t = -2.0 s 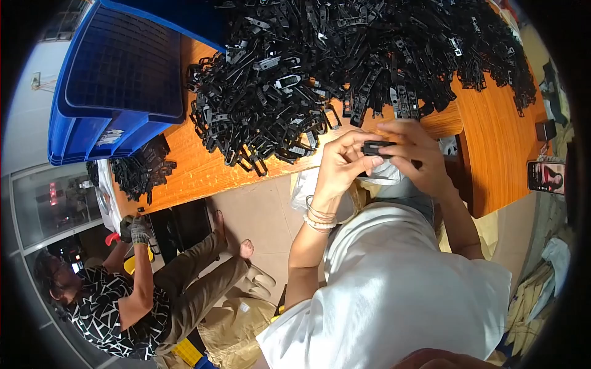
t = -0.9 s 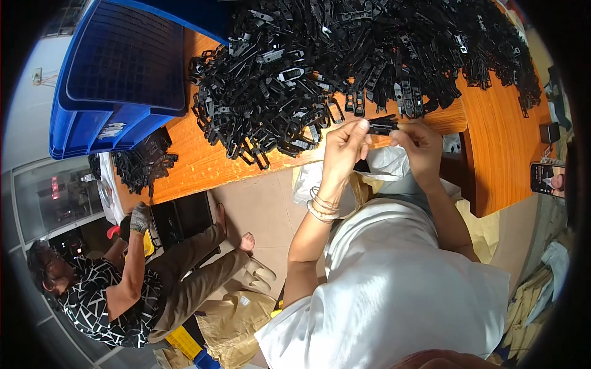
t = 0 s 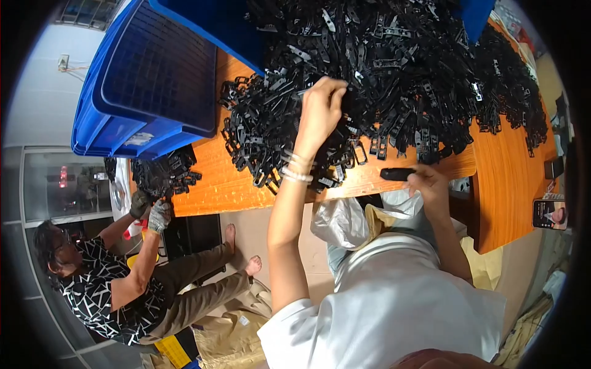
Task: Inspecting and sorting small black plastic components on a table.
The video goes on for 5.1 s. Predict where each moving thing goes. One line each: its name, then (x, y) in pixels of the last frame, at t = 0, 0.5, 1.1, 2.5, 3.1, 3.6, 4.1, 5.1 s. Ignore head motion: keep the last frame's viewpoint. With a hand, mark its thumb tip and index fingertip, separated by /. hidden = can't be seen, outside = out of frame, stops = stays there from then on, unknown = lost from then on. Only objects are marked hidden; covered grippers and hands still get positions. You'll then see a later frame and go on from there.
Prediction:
black plastic clip: (397, 173) (383, 186) (387, 174) (387, 191) hidden hidden hidden hidden
black plastic strip: hidden hidden (353, 80) (382, 187) hidden hidden hidden hidden
black plastic clip: hidden hidden hidden hidden hidden (365, 167) (395, 173) (424, 166)
left hand: (341, 90)/(342, 86) (369, 59)/(364, 57) (347, 79)/(334, 60) (390, 204)/(387, 184) (344, 168)/(339, 160) (364, 175)/(357, 162) (391, 182)/(390, 161) (392, 137)/(389, 133)
right hand: (413, 177)/(408, 171) (398, 188)/(394, 181) (400, 177)/(397, 169) (407, 189)/(404, 174) (411, 195)/(409, 186) (463, 106)/(470, 106) (453, 147)/(455, 138) (431, 179)/(431, 168)

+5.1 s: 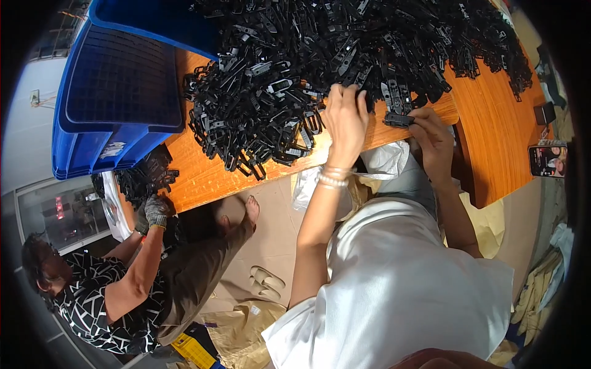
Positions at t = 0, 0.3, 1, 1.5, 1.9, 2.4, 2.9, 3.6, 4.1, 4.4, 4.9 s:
black plastic clip: (399, 120) (401, 114) (379, 114) (372, 127) (391, 113) (387, 120) (380, 123) (368, 152) hidden hidden hidden
black plastic strip: hidden hidden hidden hidden hidden (316, 11) (360, 114) (362, 150) hidden hidden hidden
left hand: (359, 94)/(356, 91) (353, 94)/(348, 94) (364, 109)/(371, 127) (385, 121)/(382, 131) (323, 11)/(321, 14) (321, 20)/(311, 23) (368, 130)/(366, 109) (366, 161)/(363, 143) (330, 124)/(323, 127) (332, 133)/(327, 129) (350, 137)/(342, 122)
right hand: (409, 132)/(408, 121) (413, 121)/(410, 116) (390, 118)/(391, 117) (390, 129)/(386, 119) (408, 117)/(402, 109) (403, 122)/(397, 114) (392, 129)/(387, 112) (384, 156)/(377, 140) (425, 119)/(421, 112) (461, 65)/(464, 64) (464, 85)/(468, 77)

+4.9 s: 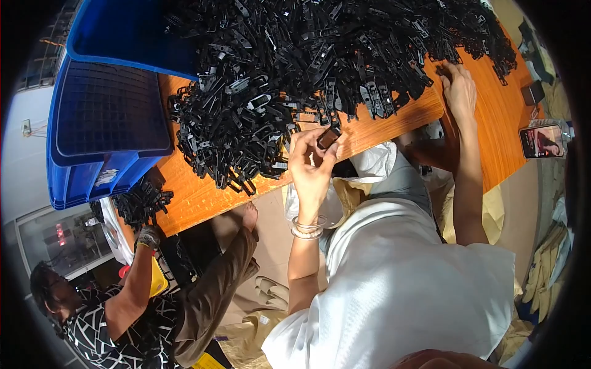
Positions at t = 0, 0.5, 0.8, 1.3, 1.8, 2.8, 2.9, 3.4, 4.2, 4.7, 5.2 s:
black plastic clip: (328, 138) (350, 140) (352, 151) (353, 156) (354, 158) (357, 130) (355, 132) (341, 141) (357, 135) (361, 134) (362, 127)
short black plastic lever: hidden hidden hidden hidden hidden (328, 127) (332, 130) (337, 139) hidden hidden hidden
left hand: (333, 145)/(324, 132) (353, 153)/(345, 130) (340, 141)/(360, 134) (344, 142)/(360, 149) (346, 143)/(360, 153) (321, 139)/(321, 143) (320, 137)/(322, 141) (342, 139)/(347, 143) (294, 22)/(290, 19) (279, 18)/(282, 21) (272, 24)/(274, 24)
right hand: (447, 76)/(450, 68) (379, 137)/(380, 125) (377, 151)/(374, 145) (369, 156)/(366, 151) (367, 162)/(370, 156) (371, 132)/(367, 131) (369, 132)/(365, 131) (359, 143)/(358, 141) (376, 133)/(369, 126) (378, 133)/(372, 124) (379, 127)/(372, 120)

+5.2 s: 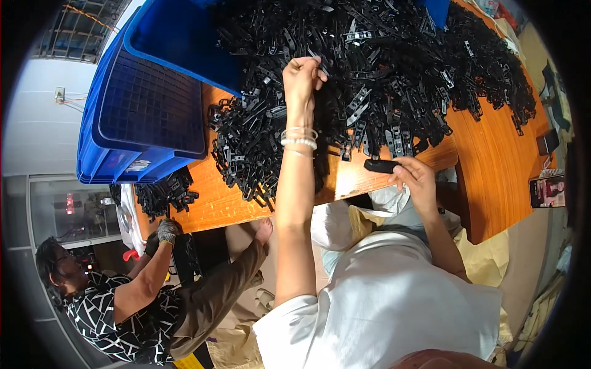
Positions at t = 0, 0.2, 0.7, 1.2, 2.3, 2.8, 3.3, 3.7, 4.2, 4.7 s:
black plastic clip: (382, 166) (389, 148) (376, 170) (371, 177) hidden hidden hidden hidden hidden hidden
black plastic strip: (319, 64) (344, 103) (370, 167) (366, 171) hidden hidden hidden hidden hidden hidden
black plastic clip: hidden hidden hidden hidden hidden (349, 150) (388, 184) (418, 170) (391, 166) (378, 169)
left hand: (317, 60)/(318, 59) (344, 105)/(342, 87) (371, 151)/(377, 154) (371, 188)/(367, 165) (298, 138)/(296, 134) (352, 159)/(346, 142) (379, 173)/(392, 184) (363, 140)/(357, 137) (377, 174)/(378, 169) (388, 175)/(386, 174)
right hand: (397, 167)/(393, 161) (405, 152)/(399, 142) (392, 172)/(387, 159) (390, 178)/(381, 159) (458, 121)/(458, 117) (465, 126)/(465, 121) (405, 185)/(398, 184) (427, 177)/(425, 172) (408, 162)/(403, 168) (397, 174)/(395, 174)

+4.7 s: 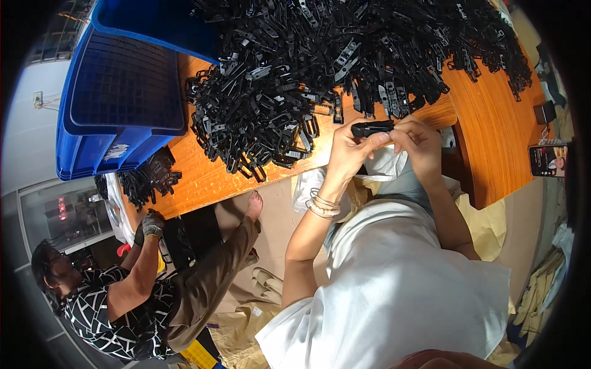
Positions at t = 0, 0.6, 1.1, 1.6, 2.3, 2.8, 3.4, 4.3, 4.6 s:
black plastic clip: (373, 128) (397, 120) (383, 135) (390, 135) (389, 136) (382, 135) (365, 135) hidden hidden
black plastic strip: hidden hidden hidden hidden hidden (277, 25) (354, 126) hidden hidden
left hand: (385, 134)/(382, 133) (349, 73)/(346, 67) (312, 5)/(315, 2) (266, 7)/(264, 6) (286, 14)/(272, 14) (282, 46)/(287, 43) (361, 149)/(354, 124) (327, 116)/(323, 116) (320, 116)/(320, 110)
right hand: (394, 133)/(392, 133) (414, 120)/(406, 114) (399, 135)/(393, 125) (405, 134)/(400, 126) (403, 134)/(398, 127) (398, 134)/(392, 125) (385, 135)/(377, 114) (393, 158)/(387, 151) (463, 93)/(463, 91)

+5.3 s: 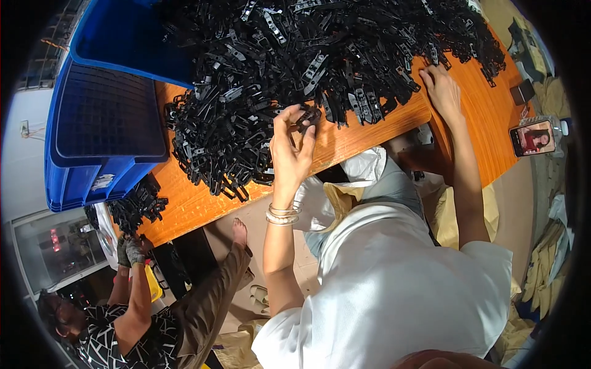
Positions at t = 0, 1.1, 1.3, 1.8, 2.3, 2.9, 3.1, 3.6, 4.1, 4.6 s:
black plastic clip: (307, 117) (358, 153) (382, 133) (348, 139) (347, 143) (337, 155) (340, 153) (383, 123) (378, 141) (375, 140)
left hand: (310, 127)/(300, 113) (360, 154)/(364, 147) (321, 131)/(317, 131) (325, 142)/(333, 148) (319, 140)/(333, 156) (346, 154)/(345, 158) (348, 151)/(348, 158) (362, 79)/(357, 78) outside outside
right hand: (425, 71)/(428, 70) (382, 157)/(375, 150) (392, 142)/(388, 136) (364, 141)/(362, 138) (364, 145)/(362, 147) (355, 156)/(355, 147) (356, 155)/(355, 144) (398, 122)/(392, 116) (392, 138)/(385, 133) (388, 136)/(380, 130)

